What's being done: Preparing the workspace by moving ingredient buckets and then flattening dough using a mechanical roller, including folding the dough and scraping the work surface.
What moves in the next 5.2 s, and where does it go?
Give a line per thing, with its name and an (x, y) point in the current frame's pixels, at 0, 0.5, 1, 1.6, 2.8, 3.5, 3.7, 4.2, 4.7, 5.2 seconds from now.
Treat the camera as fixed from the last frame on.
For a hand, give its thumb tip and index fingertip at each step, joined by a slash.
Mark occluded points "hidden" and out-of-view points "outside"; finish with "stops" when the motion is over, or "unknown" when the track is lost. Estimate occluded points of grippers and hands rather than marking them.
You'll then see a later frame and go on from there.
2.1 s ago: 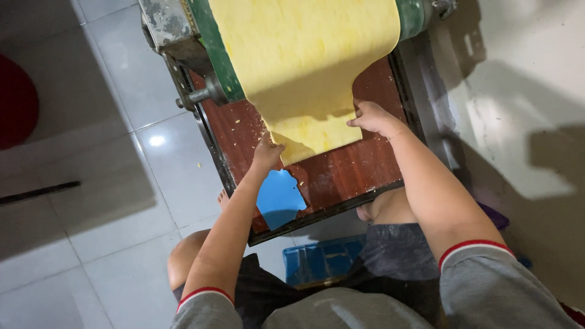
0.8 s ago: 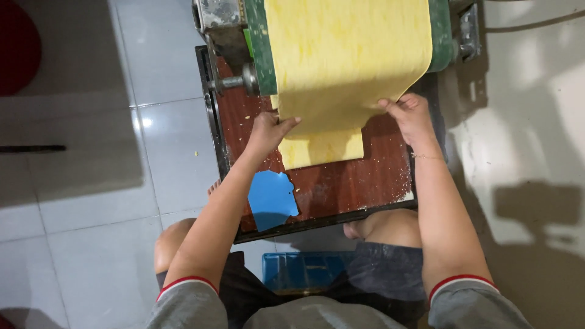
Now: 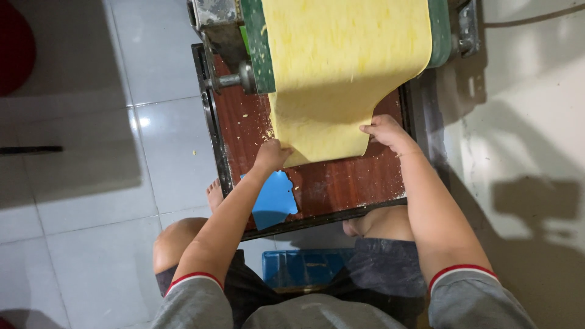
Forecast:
left hand: (296, 156)/(281, 158) (290, 163)/(280, 156) (300, 118)/(274, 94) (302, 111)/(298, 106) (296, 142)/(287, 146) (288, 148)/(280, 145) (290, 151)/(280, 145) (308, 112)/(281, 91) (312, 110)/(301, 113) (298, 132)/(283, 141)
right hand: (360, 127)/(362, 125) (356, 137)/(361, 120) (367, 105)/(388, 81) (380, 94)/(388, 84) (362, 131)/(366, 129) (358, 146)/(365, 133) (358, 146)/(369, 127) (374, 99)/(394, 71) (378, 98)/(384, 91) (369, 112)/(370, 109)

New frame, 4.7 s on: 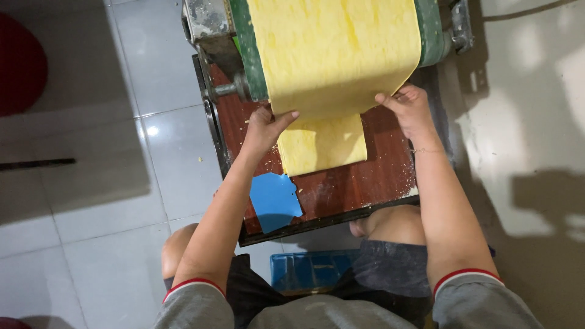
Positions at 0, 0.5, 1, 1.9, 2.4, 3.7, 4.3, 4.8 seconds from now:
left hand: (305, 114)/(295, 117) (295, 135)/(281, 145) (297, 155)/(285, 156) (285, 141)/(263, 121) (291, 123)/(278, 127) (295, 150)/(284, 153) (288, 164)/(283, 167) (299, 122)/(273, 90)
right hand: (371, 98)/(377, 91) (365, 113)/(366, 109) (355, 133)/(361, 131) (357, 131)/(373, 118) (367, 102)/(373, 97) (355, 134)/(360, 131) (355, 143)/(365, 131) (364, 106)/(379, 80)

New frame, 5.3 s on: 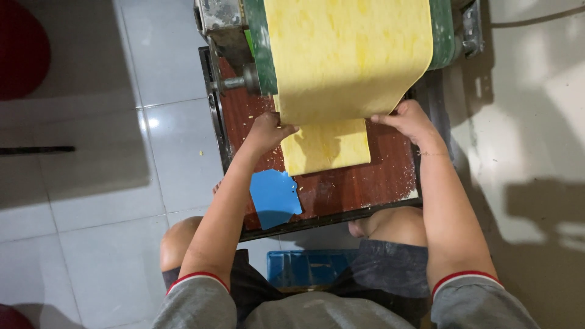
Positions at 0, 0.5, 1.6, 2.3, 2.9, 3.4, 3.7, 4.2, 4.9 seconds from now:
left hand: (302, 129)/(288, 129) (300, 130)/(293, 132) (303, 168)/(284, 162) (291, 127)/(263, 100) (303, 136)/(291, 137) (297, 139)/(286, 141) (303, 153)/(289, 152) (301, 168)/(285, 170) (295, 135)/(272, 114)
right hand: (369, 117)/(376, 108) (375, 110)/(378, 104) (360, 153)/(372, 155) (376, 121)/(390, 112) (375, 111)/(378, 101) (370, 123)/(374, 120) (367, 137)/(372, 134) (358, 151)/(371, 150) (362, 126)/(380, 123)

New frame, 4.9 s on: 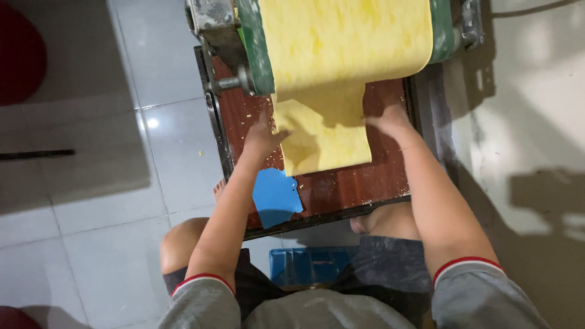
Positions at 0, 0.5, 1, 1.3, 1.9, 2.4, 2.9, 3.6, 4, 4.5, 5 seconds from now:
left hand: (291, 133)/(268, 113) (296, 115)/(288, 113) (301, 114)/(293, 117) (297, 113)/(289, 119) (297, 136)/(287, 143) (298, 151)/(290, 157) (291, 159)/(284, 162) (307, 106)/(288, 110) (305, 117)/(293, 116) (295, 132)/(285, 137) (298, 153)/(287, 162)
right hand: (359, 122)/(378, 119) (373, 102)/(378, 93) (379, 98)/(385, 89) (373, 106)/(377, 97) (361, 138)/(366, 129) (363, 154)/(374, 147) (368, 151)/(372, 150) (381, 94)/(390, 77) (375, 98)/(381, 89) (369, 114)/(373, 115) (360, 137)/(368, 135)

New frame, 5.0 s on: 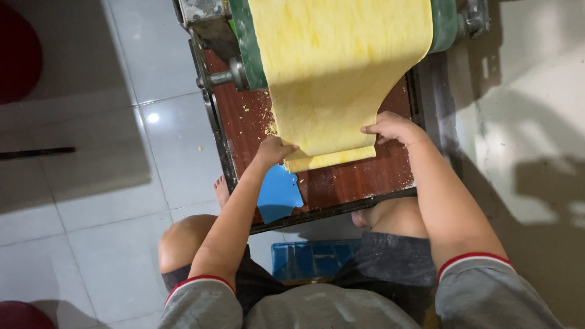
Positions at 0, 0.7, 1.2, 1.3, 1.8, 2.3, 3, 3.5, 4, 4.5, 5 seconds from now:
left hand: (297, 148)/(286, 157) (300, 160)/(284, 159) (293, 106)/(261, 74) (293, 102)/(277, 86) (300, 118)/(285, 122) (290, 127)/(280, 131) (297, 156)/(282, 160) (294, 159)/(279, 158) (296, 103)/(271, 76) (294, 106)/(292, 101) (294, 114)/(291, 119)
right hand: (359, 131)/(368, 128) (358, 141)/(374, 141) (372, 88)/(390, 61) (377, 82)/(390, 62) (373, 92)/(379, 81) (367, 105)/(371, 106) (357, 136)/(368, 133) (360, 138)/(370, 138) (377, 83)/(392, 58) (381, 78)/(387, 70) (374, 98)/(377, 88)

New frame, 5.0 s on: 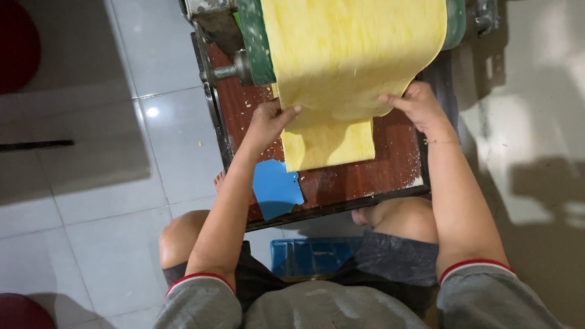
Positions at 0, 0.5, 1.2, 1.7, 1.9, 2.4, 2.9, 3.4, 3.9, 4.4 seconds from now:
yellow dough sheet: (342, 79) (340, 83) (337, 86) (329, 119) (329, 119) (328, 123) (330, 125) (344, 127) (336, 134) (324, 185)
left hand: (298, 112)/(294, 117) (298, 126)/(290, 134) (302, 150)/(293, 153) (274, 119)/(268, 130) (277, 115)/(270, 123) (294, 118)/(277, 123) (294, 113)/(284, 126) (328, 106)/(308, 127) (301, 117)/(291, 124) (297, 113)/(289, 116)
right hand: (379, 97)/(382, 87) (376, 115)/(378, 112) (366, 141)/(378, 139) (389, 102)/(399, 111) (367, 104)/(385, 105) (357, 115)/(382, 106) (344, 118)/(355, 123) (362, 110)/(368, 115) (359, 113)/(361, 116) (355, 118)/(363, 125)

